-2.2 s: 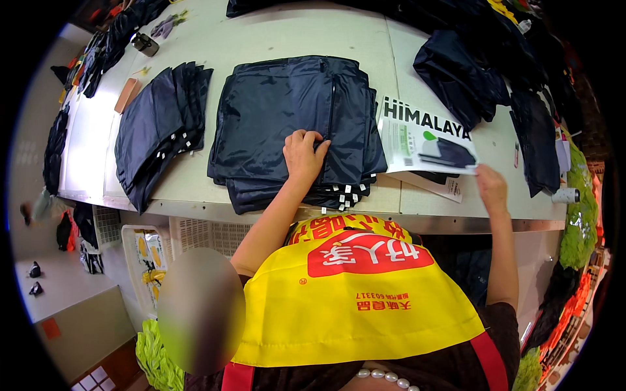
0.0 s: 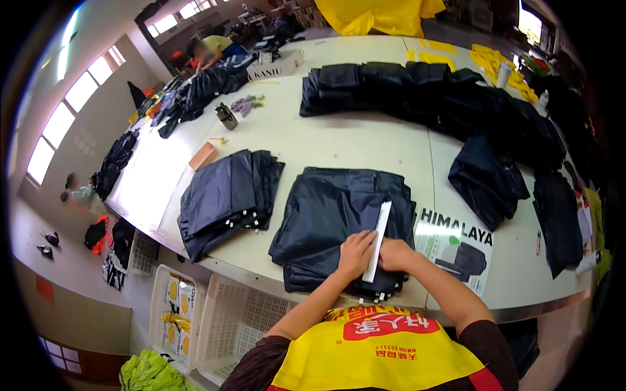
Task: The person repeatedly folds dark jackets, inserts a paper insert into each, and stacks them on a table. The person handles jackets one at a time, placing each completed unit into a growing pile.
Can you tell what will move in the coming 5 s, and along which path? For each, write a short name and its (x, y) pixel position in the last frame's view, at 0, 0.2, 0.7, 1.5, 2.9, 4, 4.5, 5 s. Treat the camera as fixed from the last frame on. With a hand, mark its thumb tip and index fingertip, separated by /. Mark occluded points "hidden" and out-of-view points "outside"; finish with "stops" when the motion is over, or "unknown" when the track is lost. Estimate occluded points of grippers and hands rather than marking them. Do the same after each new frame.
dark navy zippered fabric pouch: (337, 220) (341, 222) (344, 229) (265, 188) (216, 195) stops
dark navy zippered fabric pouch: hidden hidden hidden (371, 222) (345, 217) (340, 228) (329, 228) (331, 229)
printed HIMALAYA paper insert: (452, 250) (452, 250) (452, 250) (452, 250) (464, 205) (383, 251) (364, 251) (355, 253)
left hand: (372, 248)/(374, 233) (377, 251)/(379, 235) (366, 252)/(366, 245) (266, 232)/(267, 227) (364, 229)/(359, 231) (372, 257)/(369, 256) (372, 256)/(371, 253) (386, 251)/(384, 234)
right hand: (380, 259)/(378, 248) (393, 257)/(390, 249) (378, 297)/(379, 259) (427, 278)/(429, 252) (513, 216)/(512, 217) (410, 232)/(410, 230) (393, 223)/(387, 222) (408, 238)/(404, 235)

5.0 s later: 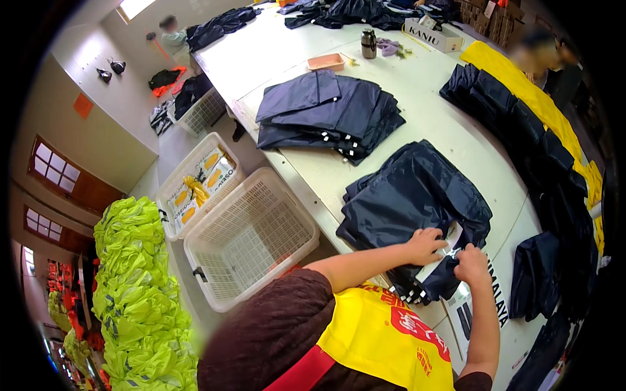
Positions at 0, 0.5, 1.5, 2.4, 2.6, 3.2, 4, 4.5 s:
dark navy zippered fabric pouch: (416, 207) (421, 212) (422, 213) (353, 95) (325, 54) (318, 104) stops
printed HIMALAYA paper insert: (474, 308) (474, 308) (474, 308) (474, 308) (474, 308) (474, 308) (487, 307) (519, 288)
left hand: (438, 260)/(446, 245) (435, 262)/(444, 237) (407, 253)/(407, 261) (314, 114)/(319, 109) (293, 77)/(298, 76) (437, 239)/(438, 222) (434, 216)/(430, 209) (433, 221)/(431, 217)
right hand: (461, 265)/(460, 259) (436, 287)/(435, 280) (448, 260)/(466, 256) (479, 269)/(475, 266) (469, 308)/(480, 298) (460, 347)/(474, 332) (468, 349)/(473, 341) (515, 335)/(517, 333)

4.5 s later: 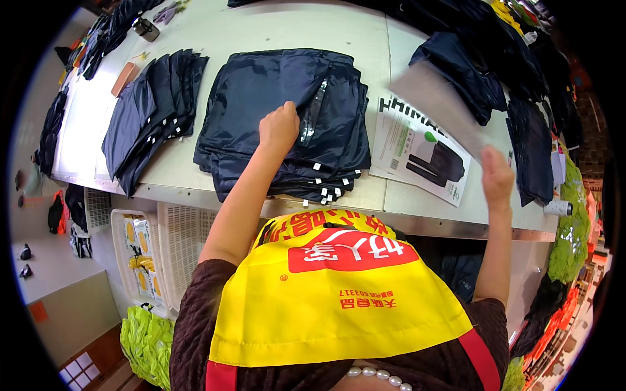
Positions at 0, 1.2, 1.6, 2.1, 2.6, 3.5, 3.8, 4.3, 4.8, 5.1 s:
dark navy zippered fabric pouch: (282, 112) (278, 111) (276, 110) (281, 109) (282, 111) (270, 131) (265, 141) (78, 88) (132, 114) (129, 119)
printed HIMALAYA paper insert: (440, 106) (338, 151) (325, 136) (330, 126) hidden hidden hidden hidden hidden hidden
left hand: (293, 113)/(289, 111) (311, 135)/(309, 133) (310, 130)/(308, 127) (326, 144)/(329, 120) (320, 139)/(325, 115) (306, 171)/(316, 174) (285, 182)/(288, 163) (82, 140)/(78, 131) (137, 119)/(137, 128) (284, 109)/(280, 101)
right hand: (482, 154)/(483, 150) (374, 108)/(360, 110) (339, 117)/(335, 121) (358, 145)/(349, 144) (315, 182)/(315, 177) (330, 189)/(326, 175) (373, 118)/(370, 116) (386, 131)/(385, 117) (442, 196)/(442, 178) (447, 194)/(445, 190)

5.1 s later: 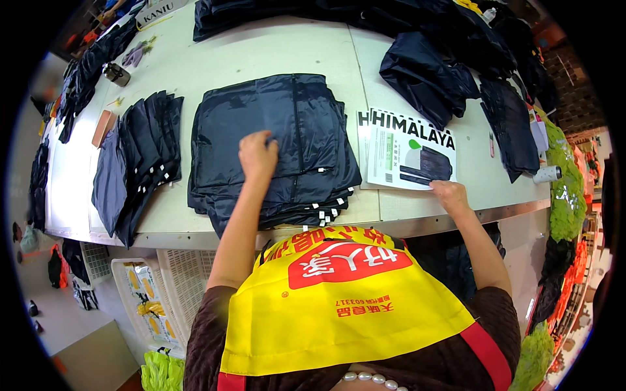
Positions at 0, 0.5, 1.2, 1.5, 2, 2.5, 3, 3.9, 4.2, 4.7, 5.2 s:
dark navy zippered fabric pouch: (269, 132) (270, 137) (262, 128) (262, 143) (259, 131) (260, 141) (260, 144) (265, 143) (266, 145) (256, 152) (258, 173)
printed HIMALAYA paper insert: (412, 150) (434, 84) (338, 162) (348, 168) (331, 163) (324, 171) (310, 149) (309, 125) hidden hidden hidden
left hand: (268, 140)/(263, 132) (282, 141)/(272, 131) (275, 150)/(272, 143) (283, 160)/(282, 158) (282, 164)/(279, 163) (288, 168)/(284, 167) (291, 162)/(290, 158) (315, 153)/(305, 127) (272, 164)/(273, 162) (282, 181)/(290, 179) (263, 211)/(266, 207)
right hand: (438, 191)/(435, 188) (459, 118)/(460, 114) (362, 130)/(361, 127) (368, 128)/(367, 129) (336, 115)/(338, 115) (353, 130)/(346, 132) (317, 140)/(311, 141) (331, 176)/(322, 168) (320, 186)/(302, 159) (311, 181)/(316, 170) (334, 114)/(338, 114)

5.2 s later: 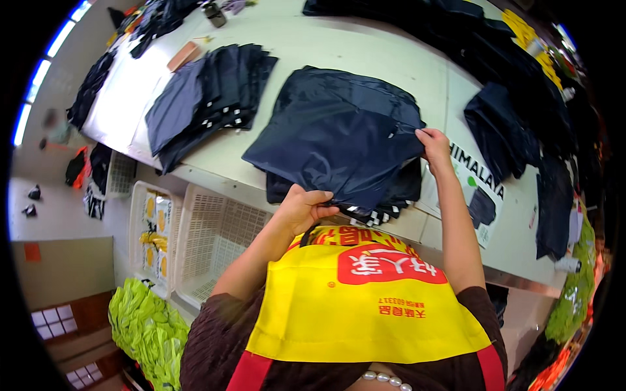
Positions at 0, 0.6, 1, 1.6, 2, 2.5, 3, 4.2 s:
dark navy zippered fabric pouch: (337, 152) (142, 69) (185, 97) stops
dark navy zippered fabric pouch: (347, 96) (347, 96) (347, 96) (353, 131) (351, 126) (355, 124) (356, 130) (355, 138)
printed HIMALAYA paper insert: (469, 191) (469, 191) (465, 189) (486, 171) (425, 177) (387, 182) (389, 180) (387, 163)
left hand: (325, 188)/(329, 185) (137, 93)/(138, 86) (219, 97)/(210, 95) (360, 144)/(356, 141) (356, 136)/(353, 135) (366, 147)/(363, 144) (371, 152)/(369, 149) (386, 180)/(385, 150)
right hand: (414, 129)/(416, 131) (455, 219)/(468, 188) (473, 235)/(474, 225) (508, 209)/(509, 205) (468, 173)/(468, 178) (401, 138)/(403, 139) (425, 173)/(421, 169) (413, 208)/(409, 204)

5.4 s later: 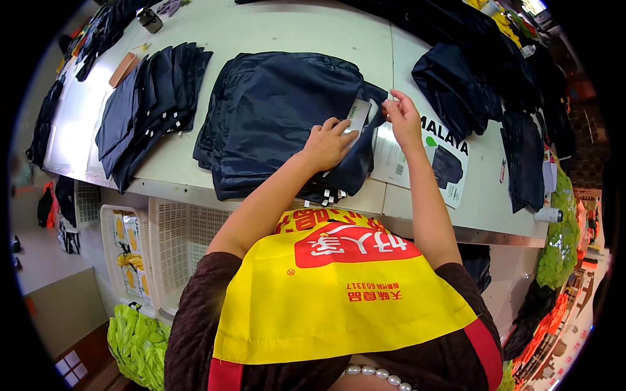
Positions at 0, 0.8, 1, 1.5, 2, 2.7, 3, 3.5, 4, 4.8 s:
dark navy zippered fabric pouch: (298, 117) (328, 108) (315, 107) (102, 88) (129, 110) stops
printed HIMALAYA paper insert: (357, 117) (346, 90) (356, 76) hidden hidden hidden hidden hidden hidden hidden
printed HIMALAYA paper insert: (430, 158) (430, 158) (430, 158) (430, 158) (430, 158) (448, 160) (446, 159) (474, 109) (389, 157) (349, 155)
left hand: (346, 146)/(353, 134) (282, 158)/(305, 165) (275, 145)/(281, 142) (102, 106)/(103, 105) (261, 124)/(256, 114) (316, 168)/(316, 163) (292, 173)/(288, 167) (312, 138)/(307, 134) (309, 129)/(305, 130) (320, 146)/(317, 145)
right hand: (385, 102)/(389, 93) (379, 109)/(364, 99) (373, 111)/(350, 107) (333, 359)/(310, 345) (432, 204)/(440, 169) (435, 200)/(437, 201) (432, 200)/(433, 199) (481, 154)/(479, 152) (424, 140)/(422, 143) (375, 143)/(371, 139)

